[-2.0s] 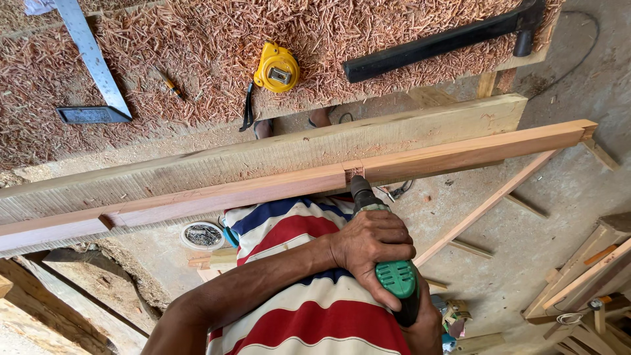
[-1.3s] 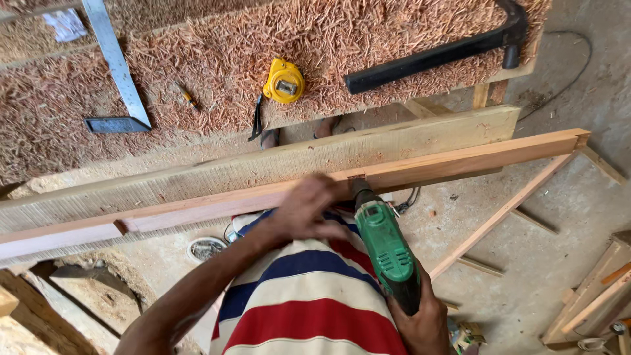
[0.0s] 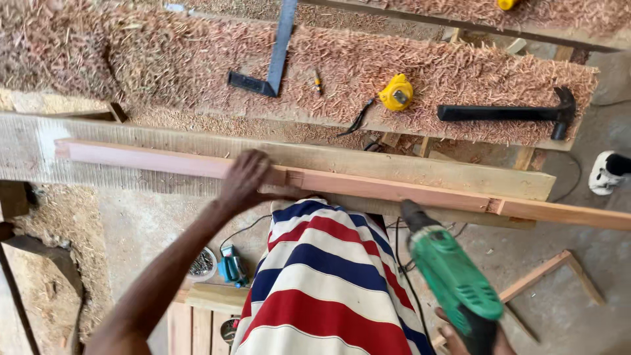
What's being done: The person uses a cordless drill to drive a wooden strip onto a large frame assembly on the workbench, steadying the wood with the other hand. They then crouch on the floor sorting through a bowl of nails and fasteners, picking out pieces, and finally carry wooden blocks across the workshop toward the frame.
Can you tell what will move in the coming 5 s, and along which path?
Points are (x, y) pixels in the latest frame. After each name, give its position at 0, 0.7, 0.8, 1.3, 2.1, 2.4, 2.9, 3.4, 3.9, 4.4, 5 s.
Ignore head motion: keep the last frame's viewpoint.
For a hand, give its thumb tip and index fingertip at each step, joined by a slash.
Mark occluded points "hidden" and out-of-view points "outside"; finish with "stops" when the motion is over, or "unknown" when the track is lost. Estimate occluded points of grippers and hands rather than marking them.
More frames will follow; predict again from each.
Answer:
green electric drill: (452, 276) (322, 245) (323, 247) (322, 248) (315, 246) (316, 246) (318, 245) (307, 237) (311, 236) (304, 231) (307, 229)
long notched pinkish wooden strip: (345, 184) (304, 182) stops
left hand: (282, 200)/(273, 157) (321, 309)/(320, 249) (324, 305)/(318, 251) (324, 303)/(319, 250) (309, 301)/(308, 248) (311, 303)/(312, 249) (315, 302)/(315, 248) (304, 287)/(308, 231) (304, 282)/(308, 229) (299, 276)/(306, 226) (303, 270)/(307, 221)
right hand: (452, 325)/(466, 296) (352, 298)/(370, 257) (354, 298)/(370, 260) (355, 301)/(369, 258) (351, 298)/(365, 256) (350, 299)/(365, 256) (350, 299)/(366, 255) (340, 297)/(356, 242) (345, 296)/(361, 235) (329, 290)/(347, 232) (334, 284)/(348, 230)

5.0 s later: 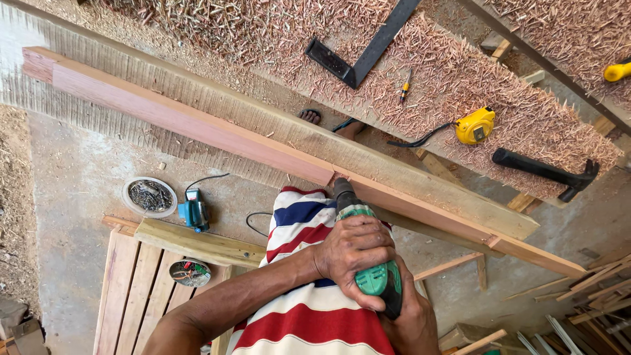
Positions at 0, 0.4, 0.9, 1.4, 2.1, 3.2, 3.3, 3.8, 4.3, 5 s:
green electric drill: (367, 248) (366, 249) (371, 254) (401, 289) (380, 271) (379, 267) (378, 267) (377, 266) (371, 266) (368, 253)
left hand: (383, 308)/(389, 256) (356, 296)/(378, 239) (294, 173)/(303, 150) (319, 192)/(310, 150) (395, 342)/(395, 287) (393, 339)/(396, 284) (392, 340)/(397, 285) (390, 334)/(393, 283) (378, 332)/(382, 283) (375, 308)/(380, 264)
right hand: (373, 300)/(400, 253) (373, 296)/(400, 249) (386, 301)/(404, 259) (413, 342)/(435, 305) (387, 318)/(414, 283) (386, 316)/(415, 281) (386, 316)/(414, 281) (384, 317)/(413, 280) (372, 317)/(403, 275) (368, 301)/(398, 260)

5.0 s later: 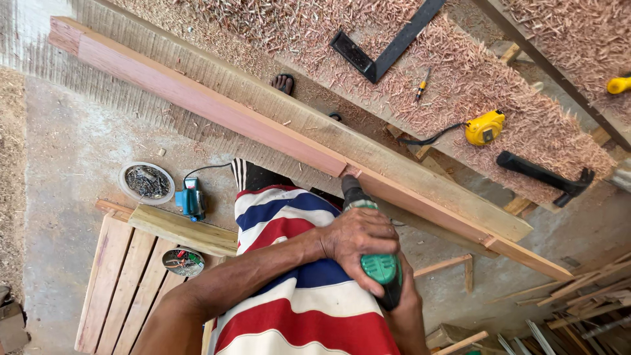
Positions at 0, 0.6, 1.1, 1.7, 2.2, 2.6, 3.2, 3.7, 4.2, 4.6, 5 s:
green electric drill: (372, 242) (377, 238) (445, 276) (349, 227) (200, 188) (196, 177) (193, 174) (199, 175) (185, 173) (188, 170) (184, 163)
left hand: (379, 294)/(385, 251) (287, 148)/(300, 128) (311, 158)/(329, 145) (304, 270)/(310, 206) (171, 273)/(165, 196) (160, 251)/(158, 178) (154, 249)/(155, 174) (151, 248)/(160, 176) (133, 248)/(149, 173) (136, 240)/(157, 169) (140, 231)/(160, 161)
right hand: (368, 290)/(399, 250) (383, 282)/(408, 244) (432, 328)/(457, 294) (371, 261)/(394, 221) (246, 253)/(266, 193) (240, 246)/(264, 184) (238, 245)/(261, 181) (245, 245)/(270, 181) (225, 244)/(250, 176) (224, 240)/(250, 174) (212, 237)/(240, 165)

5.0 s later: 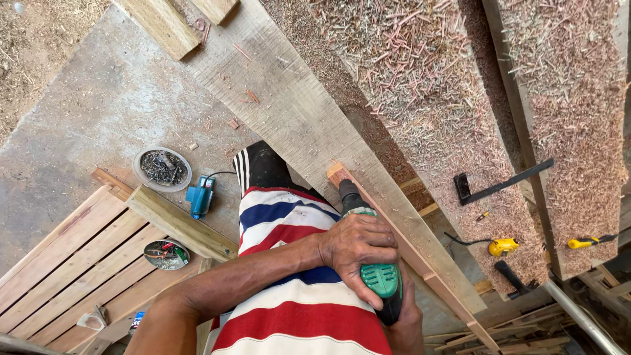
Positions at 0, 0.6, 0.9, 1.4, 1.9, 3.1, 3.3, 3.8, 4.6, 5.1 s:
green electric drill: (372, 250) (369, 243) (372, 243) (393, 264) (381, 264) (379, 264) (374, 263) (372, 262) (368, 245) (371, 242)
left hand: (375, 309)/(383, 259) (345, 258)/(337, 238) (369, 243)/(381, 234) (362, 234)/(369, 227) (385, 344)/(405, 272) (386, 332)/(391, 277) (382, 331)/(387, 277) (379, 327)/(389, 272) (377, 300)/(385, 253) (371, 256)/(374, 249)
right hand: (365, 302)/(402, 260) (374, 294)/(402, 250) (376, 291)/(405, 250) (401, 315)/(432, 271) (391, 318)/(422, 276) (392, 311)/(418, 278) (382, 318)/(413, 278) (376, 308)/(407, 272) (378, 284)/(402, 251) (379, 287)/(404, 244)

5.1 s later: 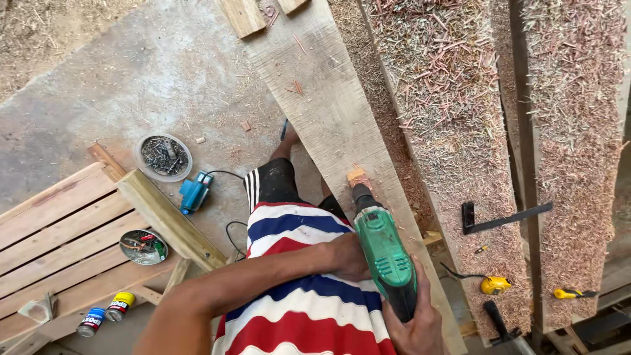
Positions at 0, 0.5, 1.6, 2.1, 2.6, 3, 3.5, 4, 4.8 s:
green electric drill: (385, 250) (390, 259) outside outside outside (292, 352) (274, 288) (241, 249) (232, 226)
long notched pinkish wooden strip: (405, 274) (400, 269) (420, 289) (420, 289) (420, 289) (420, 289) hidden hidden hidden
left hand: (376, 270)/(377, 264) (360, 256)/(371, 242) (331, 209)/(371, 199) (321, 354)/(304, 333) outside (288, 340)/outside (271, 275)/(267, 295) (239, 237)/(232, 255) (230, 215)/(228, 236)
right hand: (387, 297)/(419, 256) (392, 311)/(425, 274) outside/(259, 354) outside outside (233, 317)/(215, 323) (190, 215)/(172, 212) (210, 219)/(200, 223) (193, 214)/(184, 222)

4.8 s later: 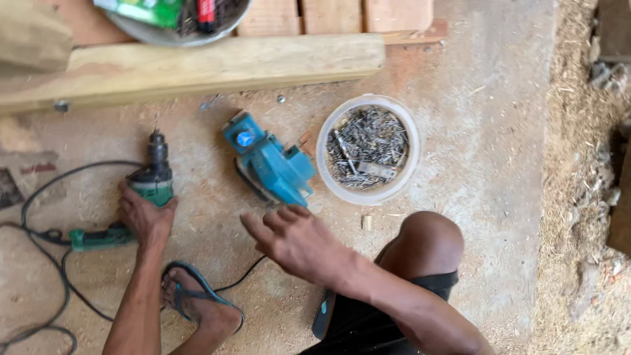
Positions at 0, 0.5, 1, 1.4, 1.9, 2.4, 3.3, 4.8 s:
blue electric planer: (270, 165) (270, 165) (230, 166) (232, 172) stops
clear plastic bowl of nails: (368, 149) (368, 149) (368, 149) (368, 149) (368, 149) (368, 149) (367, 167) (372, 176)
left hand: (180, 197)/(116, 176) (276, 184)/(262, 184) (231, 192)/(215, 180) (346, 143)/(344, 132) (355, 137)/(357, 135) (361, 134)/(360, 132) (338, 178)/(339, 180) (357, 152)/(359, 157)
right hand: (263, 247)/(244, 212) (445, 166)/(465, 146) (421, 182)/(455, 149) (419, 179)/(457, 152) (420, 180)/(458, 153) (424, 188)/(458, 159) (392, 194)/(392, 193) (385, 206)/(387, 207)

